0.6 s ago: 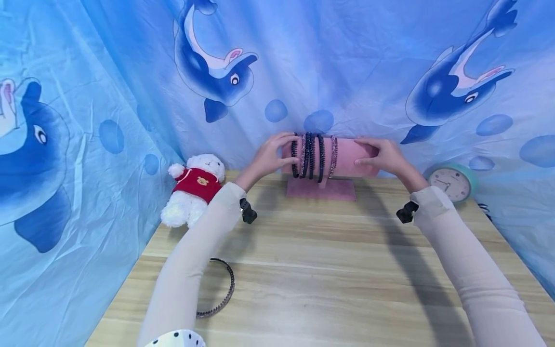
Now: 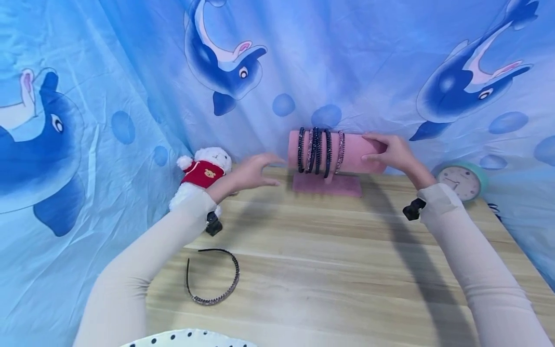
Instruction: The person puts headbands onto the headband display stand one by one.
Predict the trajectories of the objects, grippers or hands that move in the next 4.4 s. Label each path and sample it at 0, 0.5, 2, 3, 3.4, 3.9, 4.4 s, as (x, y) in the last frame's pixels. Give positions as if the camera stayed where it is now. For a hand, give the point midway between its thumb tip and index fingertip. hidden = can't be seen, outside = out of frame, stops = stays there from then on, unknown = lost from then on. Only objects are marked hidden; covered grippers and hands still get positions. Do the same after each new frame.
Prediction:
pinkish silver beaded headband: (213, 277) (213, 277) (231, 268) (245, 247) (254, 240) (262, 227) (264, 205)
left hand: (278, 173) (250, 237) (247, 254) (247, 227) (247, 221) (249, 211) (246, 195)

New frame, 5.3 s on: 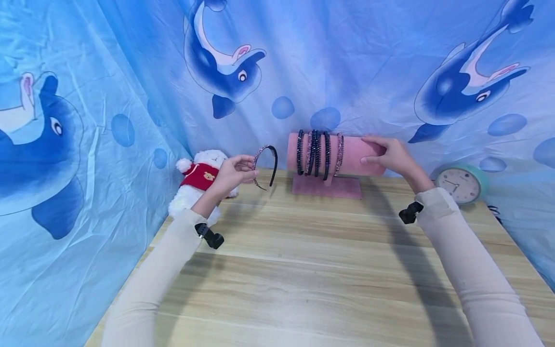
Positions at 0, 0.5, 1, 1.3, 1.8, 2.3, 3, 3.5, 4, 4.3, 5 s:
pinkish silver beaded headband: (265, 167) (274, 156) (282, 150) (285, 149) (288, 150) (289, 151) (289, 152) (291, 152) stops
left hand: (251, 166) (263, 157) (275, 151) (280, 149) (284, 150) (283, 152) (282, 150) (289, 145) stops

